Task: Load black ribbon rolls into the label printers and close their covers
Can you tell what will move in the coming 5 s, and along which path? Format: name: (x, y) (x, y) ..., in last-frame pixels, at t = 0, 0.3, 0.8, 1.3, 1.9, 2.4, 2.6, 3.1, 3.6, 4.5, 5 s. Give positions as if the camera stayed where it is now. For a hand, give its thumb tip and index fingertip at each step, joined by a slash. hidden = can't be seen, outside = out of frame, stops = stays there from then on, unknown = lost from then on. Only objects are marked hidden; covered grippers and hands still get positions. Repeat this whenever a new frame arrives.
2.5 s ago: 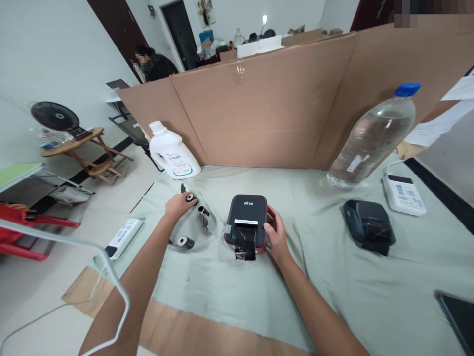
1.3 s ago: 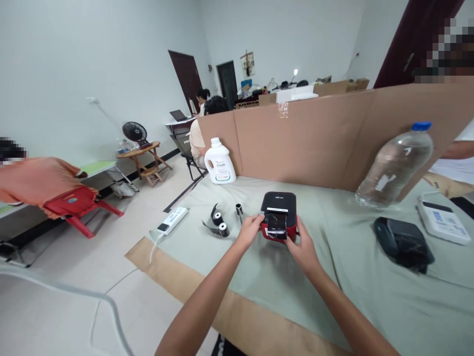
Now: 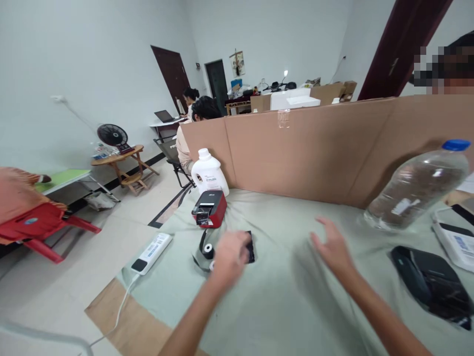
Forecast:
small dark blue label printer: (432, 283) (432, 283) (380, 273) (319, 282) (313, 286) (312, 289) (311, 290) (297, 286) (286, 287) stops
thin black ribbon roll: (249, 245) (249, 245) (249, 245) (251, 244) (244, 263) (205, 289) stops
left hand: (242, 250)/(246, 238) outside/(336, 331) outside/(334, 331) (257, 242)/(245, 231) (247, 255)/(244, 257) (210, 291)/(206, 287) (207, 291)/(203, 288) (288, 280)/(283, 265) (275, 275)/(276, 263) (269, 273)/(276, 269) (274, 271)/(272, 276)
right hand: (311, 233)/(313, 218) (421, 264)/(443, 256) (361, 256)/(382, 254) (305, 268)/(319, 258) (302, 276)/(314, 264) (303, 280)/(312, 265) (300, 281)/(309, 266) (287, 269)/(302, 259) (281, 263)/(289, 252) (307, 258)/(302, 260) (307, 258)/(303, 251)

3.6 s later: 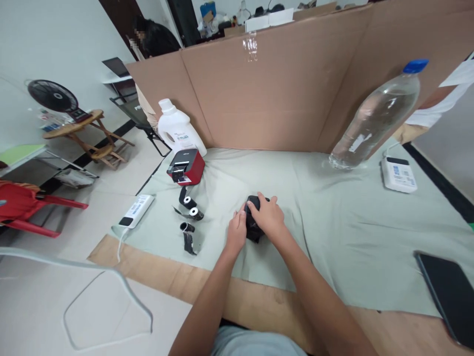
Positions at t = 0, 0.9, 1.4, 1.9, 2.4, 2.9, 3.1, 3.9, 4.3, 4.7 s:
left hand: (245, 210)/(248, 204) (241, 210)/(248, 208) (245, 208)/(243, 212) stops
right hand: (251, 201)/(259, 193) (273, 195)/(270, 199) (274, 196)/(272, 192) stops

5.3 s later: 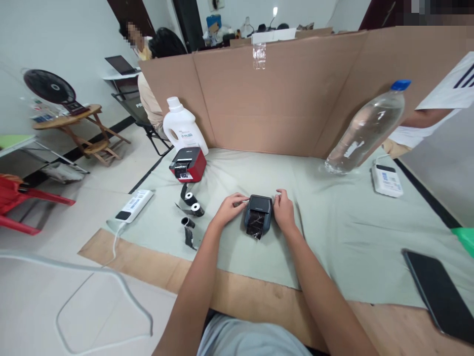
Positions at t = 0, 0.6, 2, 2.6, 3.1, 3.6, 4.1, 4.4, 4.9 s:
black ribbon roll with white core: (198, 210) (198, 210) (198, 210) (198, 210) (198, 210) (198, 210) (197, 210) (208, 198) (263, 197)
black ribbon roll with crumpled tail: hidden hidden (259, 207) (259, 206) (201, 213) (218, 231) stops
left hand: (247, 203)/(251, 200) (249, 206)/(251, 193) (251, 196)/(255, 193) (257, 204)/(261, 200) (211, 216)/(206, 218) (223, 233)/(215, 235) (195, 213)/(197, 205) (207, 200)/(204, 191) (258, 202)/(254, 192)
right hand: (277, 196)/(275, 191) (277, 196)/(275, 191) (276, 217)/(270, 203) (275, 217)/(270, 204) (273, 217)/(270, 203) (273, 217)/(270, 203) (273, 217)/(269, 204) (274, 211)/(267, 205) (266, 201)/(257, 191)

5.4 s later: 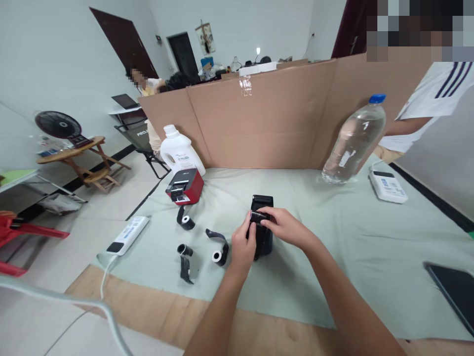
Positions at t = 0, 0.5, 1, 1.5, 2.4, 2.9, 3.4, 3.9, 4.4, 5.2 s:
black ribbon roll with white core: (261, 217) (261, 217) (259, 222) (259, 228) hidden hidden hidden hidden hidden hidden
left hand: (252, 224)/(252, 212) (253, 238)/(247, 224) (253, 240)/(248, 225) (254, 243)/(251, 227) (253, 244)/(248, 228) (253, 242)/(247, 227) (256, 246)/(248, 224) (251, 235)/(250, 225) stops
right hand: (262, 221)/(254, 219) (265, 216)/(259, 212) (267, 214)/(264, 213) (268, 215)/(264, 212) (264, 223)/(265, 213) (266, 223)/(263, 214) (268, 227)/(264, 212) stops

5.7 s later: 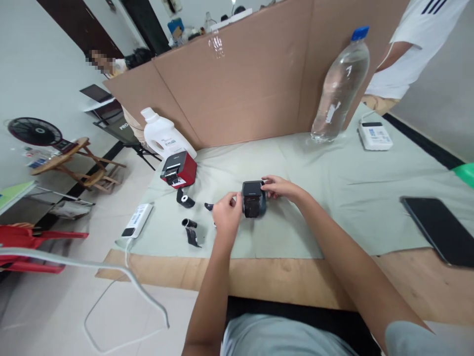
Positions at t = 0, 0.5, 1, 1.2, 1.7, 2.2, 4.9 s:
red and black label printer: (179, 170) (179, 170) (179, 170) (179, 170) (179, 170) (179, 170) (252, 179)
small dark blue label printer: (253, 199) (253, 199) (252, 197) (247, 195) (338, 158) (343, 159) (350, 161)
left hand: (238, 194)/(240, 198) (245, 193)/(244, 184) (243, 199)/(243, 190) (254, 231)/(251, 212) (263, 251)/(262, 230) (264, 250)/(263, 230) (236, 188)/(238, 180)
right hand: (260, 188)/(259, 180) (257, 191)/(257, 184) (245, 199)/(252, 181) (238, 207)/(244, 179) (328, 168)/(348, 145) (335, 166)/(356, 141) (260, 193)/(267, 166)

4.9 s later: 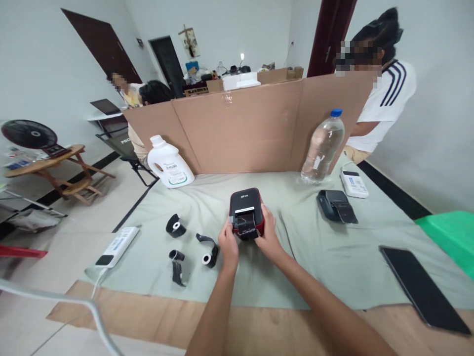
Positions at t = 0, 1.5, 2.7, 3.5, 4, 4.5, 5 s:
left hand: (229, 221)/(232, 212) (231, 220)/(231, 213) (231, 220)/(231, 214) (230, 222)/(232, 217) (230, 222)/(231, 215) (228, 222)/(230, 218) (225, 223)/(231, 223)
right hand: (252, 229)/(261, 203) (248, 240)/(261, 212) (249, 237)/(263, 212) (249, 238)/(263, 214) (249, 240)/(261, 213) (262, 217)/(255, 216) (246, 215)/(247, 216)

